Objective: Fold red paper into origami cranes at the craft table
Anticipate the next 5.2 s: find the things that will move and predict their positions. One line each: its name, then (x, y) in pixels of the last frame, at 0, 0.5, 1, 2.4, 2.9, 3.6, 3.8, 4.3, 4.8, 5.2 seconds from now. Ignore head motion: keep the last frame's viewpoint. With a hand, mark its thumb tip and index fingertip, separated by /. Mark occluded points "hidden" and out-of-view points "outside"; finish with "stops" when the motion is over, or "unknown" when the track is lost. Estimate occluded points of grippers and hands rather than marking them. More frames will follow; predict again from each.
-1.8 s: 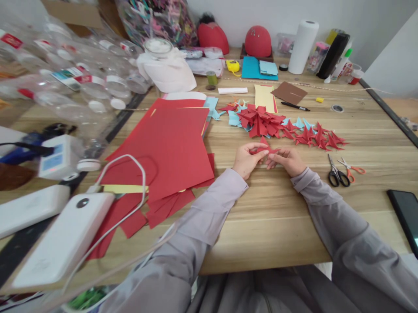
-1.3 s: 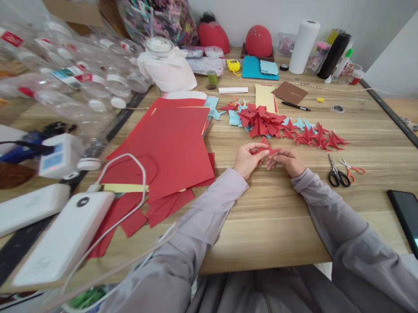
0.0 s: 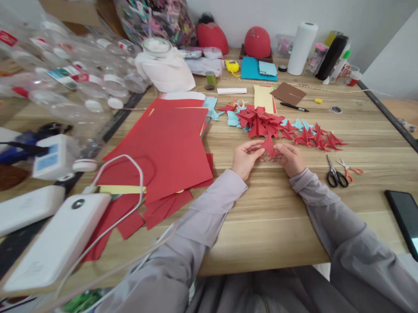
left hand: (268, 150)/(265, 142) (260, 141)/(264, 143) (271, 154)/(266, 147) (271, 150)/(269, 149) (269, 156)/(275, 151) (271, 154)/(270, 153) (270, 155)/(266, 152) (267, 152)/(261, 150) (270, 154)/(263, 149) (264, 142)/(263, 147)
right hand: (276, 145)/(272, 150) (269, 155)/(273, 154) (269, 151)/(271, 152) (273, 148)/(273, 152) (274, 147)/(275, 152) (271, 150)/(271, 154) (270, 151)/(270, 156) (268, 154)/(269, 158) stops

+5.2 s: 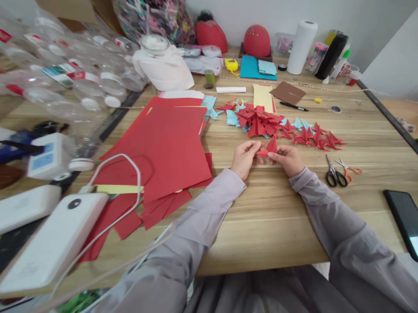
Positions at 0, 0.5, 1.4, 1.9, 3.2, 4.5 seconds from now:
left hand: (263, 142)/(263, 146) (271, 153)/(267, 146) (270, 151)/(265, 149) (273, 154)/(267, 147) (273, 156)/(268, 148) (264, 142)/(263, 150)

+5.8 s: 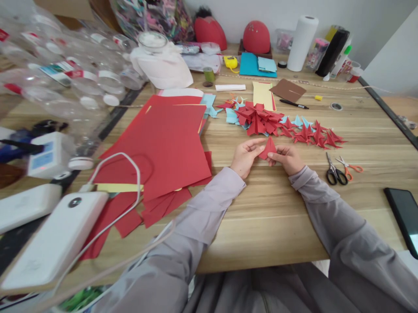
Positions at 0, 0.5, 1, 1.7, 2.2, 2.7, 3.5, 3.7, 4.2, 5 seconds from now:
left hand: (267, 147)/(265, 140) (270, 150)/(266, 145) (271, 151)/(266, 149) (272, 150)/(266, 150) (266, 143)/(265, 146) (268, 150)/(266, 142) (266, 150)/(265, 150) (267, 148)/(262, 139) (270, 150)/(263, 143) (267, 146)/(262, 142)
right hand: (267, 155)/(268, 157) (262, 158)/(266, 158) (262, 160)/(265, 159) (260, 161)/(265, 158) (266, 153)/(267, 156) (270, 148)/(271, 153) stops

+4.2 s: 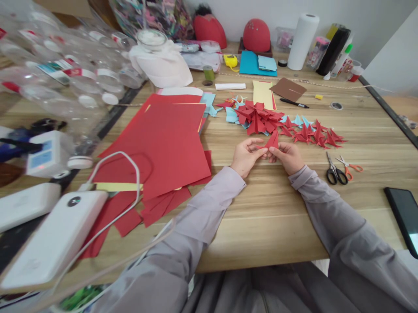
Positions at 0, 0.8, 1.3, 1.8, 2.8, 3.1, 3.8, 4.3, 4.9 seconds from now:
left hand: (270, 150)/(263, 142) (267, 146)/(262, 142) (262, 141)/(257, 135) (268, 149)/(260, 139) (262, 138)/(261, 138) (272, 151)/(266, 144) (272, 153)/(266, 142) (271, 153)/(267, 143) (268, 148)/(262, 140)

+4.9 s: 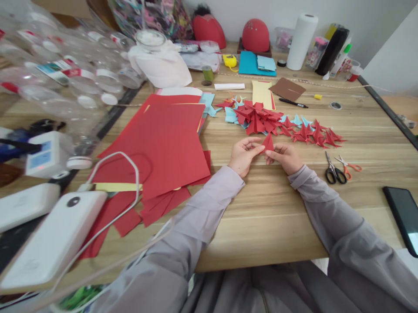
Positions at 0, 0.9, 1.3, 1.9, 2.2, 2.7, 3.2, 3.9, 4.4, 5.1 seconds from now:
left hand: (267, 147)/(261, 140) (266, 148)/(262, 142) (268, 147)/(264, 145) (266, 148)/(261, 144) (268, 149)/(262, 140) (268, 146)/(263, 142) (259, 136)/(262, 138) (267, 146)/(262, 139) stops
right hand: (265, 152)/(266, 155) (276, 139)/(272, 149) (274, 140)/(270, 149) (268, 147)/(267, 153) (266, 149)/(268, 155) (268, 149)/(269, 155) (269, 145)/(271, 157) (268, 148)/(274, 155) (271, 144)/(271, 146) (272, 145)/(274, 145)

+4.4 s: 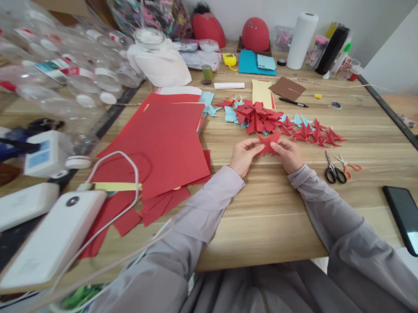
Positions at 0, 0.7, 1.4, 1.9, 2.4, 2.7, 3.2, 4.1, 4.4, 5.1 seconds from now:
red folded paper: (268, 143) (269, 139) (264, 140) (261, 140) (256, 139) (256, 138) (260, 140) (269, 145) (268, 144) (269, 140)
black-handled scissors: (333, 171) (333, 171) (333, 171) (333, 171) (333, 171) (333, 171) (333, 171) (332, 171) (311, 172) (285, 181)
left hand: (266, 146)/(264, 142) (265, 144)/(260, 135) (266, 144)/(260, 141) (269, 148)/(264, 140) (262, 141)/(255, 137) (262, 141)/(257, 137) (266, 144)/(260, 140) (273, 149)/(269, 145) (272, 146)/(268, 143) (271, 142)/(267, 141)
right hand: (270, 144)/(271, 146) (272, 144)/(274, 144) (270, 142)/(270, 154) (265, 149)/(266, 155) (265, 150)/(265, 155) (270, 145)/(269, 153) (262, 152)/(265, 157) (335, 176)/(338, 173) (311, 176)/(319, 170) (284, 183)/(277, 180)

